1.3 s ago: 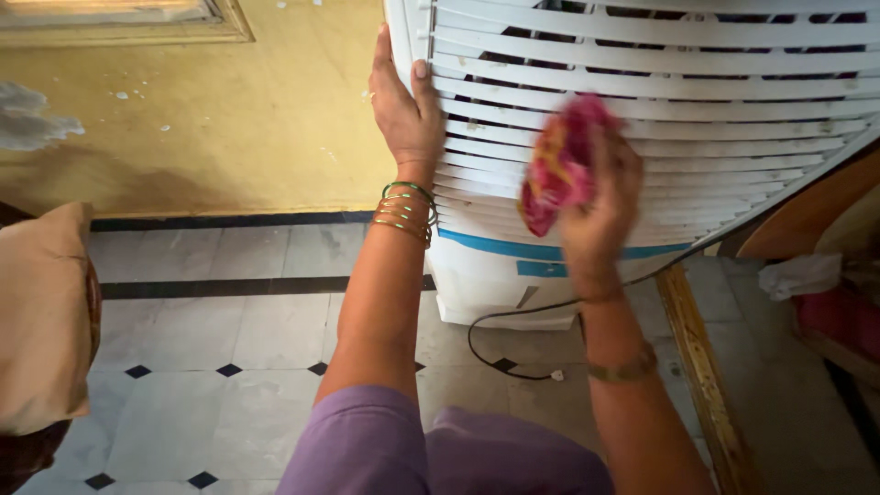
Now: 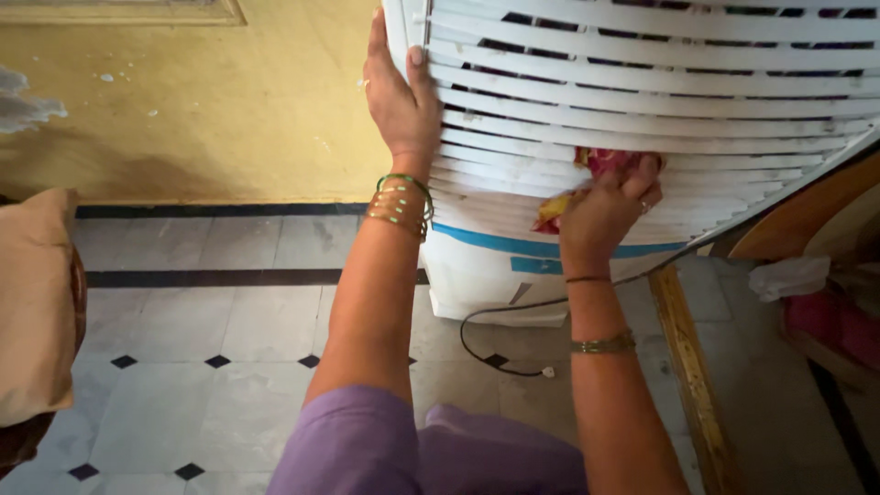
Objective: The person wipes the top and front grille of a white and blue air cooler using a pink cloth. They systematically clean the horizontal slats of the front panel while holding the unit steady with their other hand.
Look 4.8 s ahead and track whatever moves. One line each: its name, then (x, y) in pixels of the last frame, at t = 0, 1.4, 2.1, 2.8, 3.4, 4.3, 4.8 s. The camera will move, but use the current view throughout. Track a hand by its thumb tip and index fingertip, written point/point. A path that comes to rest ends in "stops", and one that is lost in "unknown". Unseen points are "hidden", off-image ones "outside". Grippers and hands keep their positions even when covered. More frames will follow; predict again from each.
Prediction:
pink and yellow cloth: (600, 173) (568, 182) (716, 197) (691, 192) (600, 224) (582, 207) (577, 204)
left hand: (413, 50)/(374, 17) (413, 48)/(376, 13) (414, 51)/(376, 17) (414, 50)/(378, 13) (412, 48)/(375, 13) (425, 50)/(379, 14) (544, 256)/(522, 207)
right hand: (593, 190)/(612, 168) (571, 192)/(577, 150) (721, 197)/(755, 164) (670, 216)/(700, 193) (605, 211)/(640, 192) (630, 182)/(660, 167) (639, 170)/(663, 160)

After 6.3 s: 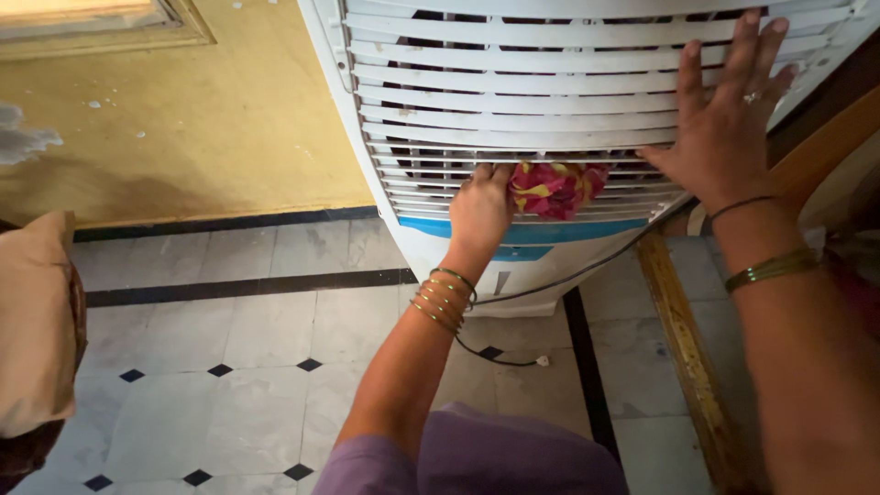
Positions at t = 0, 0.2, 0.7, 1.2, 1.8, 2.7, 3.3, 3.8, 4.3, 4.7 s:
pink and yellow cloth: (553, 188) (557, 186) (601, 184) (434, 183) (601, 196) (499, 196) (450, 189) (472, 181) (489, 189) (608, 185)
left hand: (509, 195)/(508, 173) (515, 190)/(512, 164) (589, 190)/(589, 166) (401, 190)/(399, 159) (576, 204)/(575, 162) (488, 205)/(476, 164) (417, 175)/(398, 166) (487, 194)/(450, 156) (502, 202)/(481, 161) (609, 212)/(608, 183)
right hand: (649, 150)/(694, 63) (649, 157)/(690, 65) (655, 152)/(684, 71) (653, 158)/(686, 74) (655, 155)/(685, 71) (662, 158)/(692, 77) (659, 156)/(692, 77) (647, 155)/(683, 69) (634, 155)/(680, 64) (624, 148)/(666, 61)

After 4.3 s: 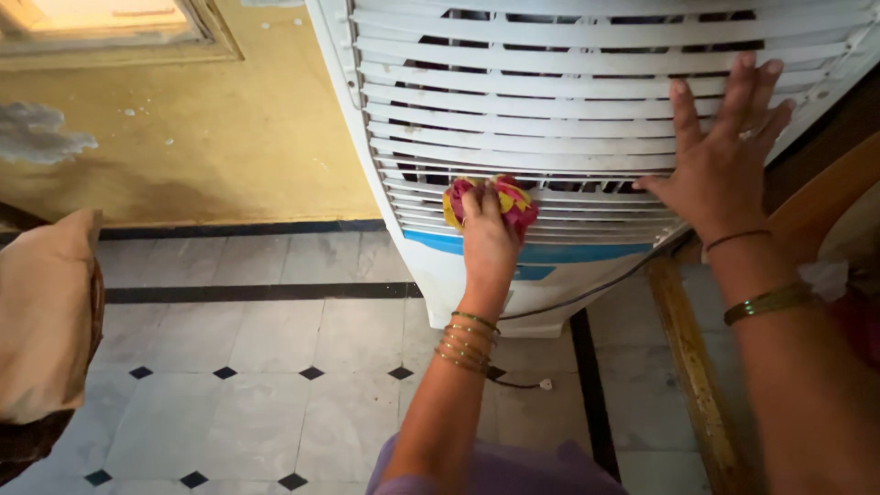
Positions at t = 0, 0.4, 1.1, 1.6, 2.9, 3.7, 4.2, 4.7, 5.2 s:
pink and yellow cloth: (495, 206) (616, 207) (561, 207) (623, 213) (512, 210) (621, 207) (581, 208) (570, 226) (556, 222)
left hand: (508, 219)/(488, 179) (616, 234)/(616, 205) (565, 238)/(566, 215) (670, 227)/(676, 205) (513, 229)/(513, 199) (655, 237)/(646, 222) (593, 225)/(586, 188) (572, 247)/(580, 216) (560, 247)/(553, 197)
right hand: (642, 178)/(685, 91) (632, 171)/(671, 88) (630, 176)/(669, 85) (630, 180)/(671, 84) (631, 179)/(678, 86) (629, 178)/(680, 81) (631, 175)/(679, 83) (645, 178)/(689, 90) (645, 193)/(678, 112)

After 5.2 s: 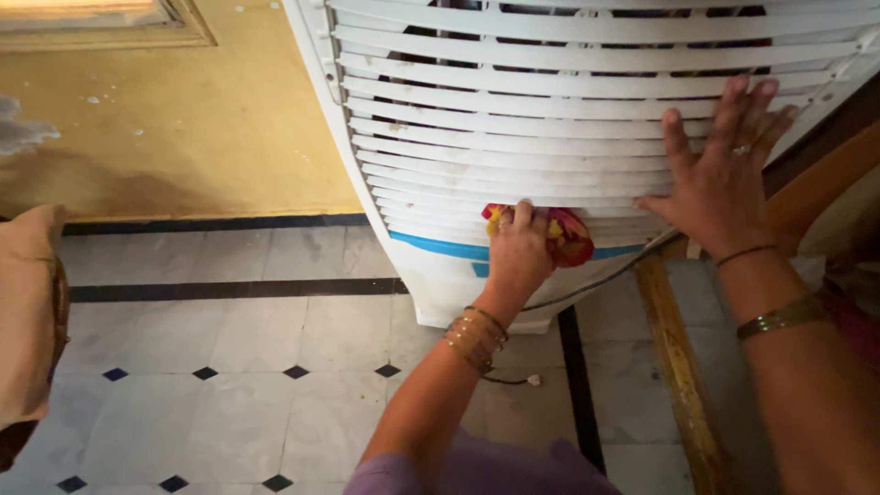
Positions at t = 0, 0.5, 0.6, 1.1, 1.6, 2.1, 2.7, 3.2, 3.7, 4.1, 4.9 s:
pink and yellow cloth: (550, 232) (590, 235) (618, 235) (536, 231) (442, 233) (421, 226) (516, 238) (597, 237) (628, 229) (611, 230) (604, 235)
left hand: (553, 258)/(546, 207) (599, 251)/(605, 225) (626, 256)/(642, 217) (525, 241)/(523, 211) (449, 242)/(434, 198) (439, 222)/(435, 199) (528, 251)/(519, 234) (628, 244)/(621, 231) (682, 242)/(679, 217) (639, 246)/(648, 210) (620, 232)/(639, 195)
right hand: (641, 203)/(676, 123) (644, 196)/(670, 129) (648, 194)/(671, 127) (668, 202)/(683, 132) (663, 203)/(685, 138) (670, 203)/(689, 133) (671, 204)/(684, 136) (661, 199)/(680, 135) (654, 200)/(678, 128) (668, 203)/(686, 134) (667, 201)/(679, 132)

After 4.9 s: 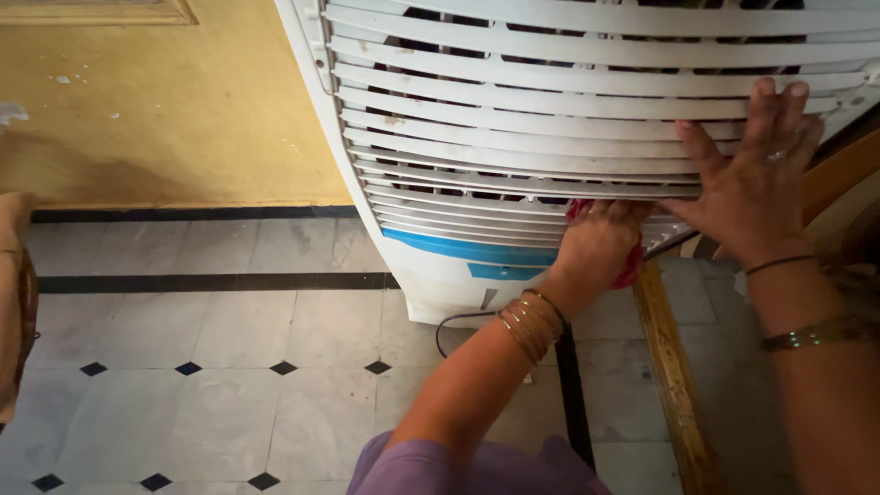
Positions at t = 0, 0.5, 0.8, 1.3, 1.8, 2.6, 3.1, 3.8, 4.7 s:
pink and yellow cloth: (608, 237) (653, 232) (609, 235) (610, 265) (573, 227) (446, 228) (448, 234) (476, 231) (460, 232)
left hand: (625, 233)/(646, 196) (684, 246)/(696, 213) (612, 253)/(639, 210) (679, 247)/(687, 218) (585, 252)/(613, 214) (451, 233)/(452, 200) (456, 223)/(461, 192) (493, 243)/(492, 208) (481, 259)/(484, 240)
right hand: (672, 202)/(691, 131) (666, 199)/(685, 132) (674, 205)/(693, 137) (668, 193)/(688, 125) (678, 196)/(694, 135) (670, 204)/(690, 137) (674, 207)/(697, 140) (680, 203)/(700, 141) (681, 204)/(712, 141)

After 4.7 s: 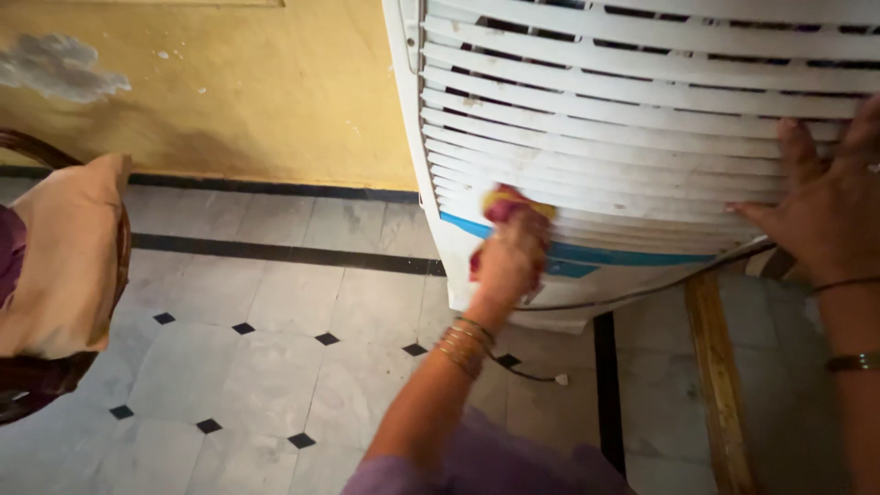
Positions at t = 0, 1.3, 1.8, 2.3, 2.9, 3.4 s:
pink and yellow cloth: (514, 224) (547, 233) (563, 312) (530, 397) (496, 388) (577, 293)
left hand: (533, 252)/(537, 233) (549, 268)/(575, 219) (560, 294)/(559, 266) (549, 396)/(535, 381) (496, 176)/(469, 82) outside
right hand: (751, 212)/(795, 147) (730, 211)/(778, 134) (582, 340)/(628, 288) (543, 411)/(546, 384) (499, 389)/(516, 371) (569, 310)/(596, 288)

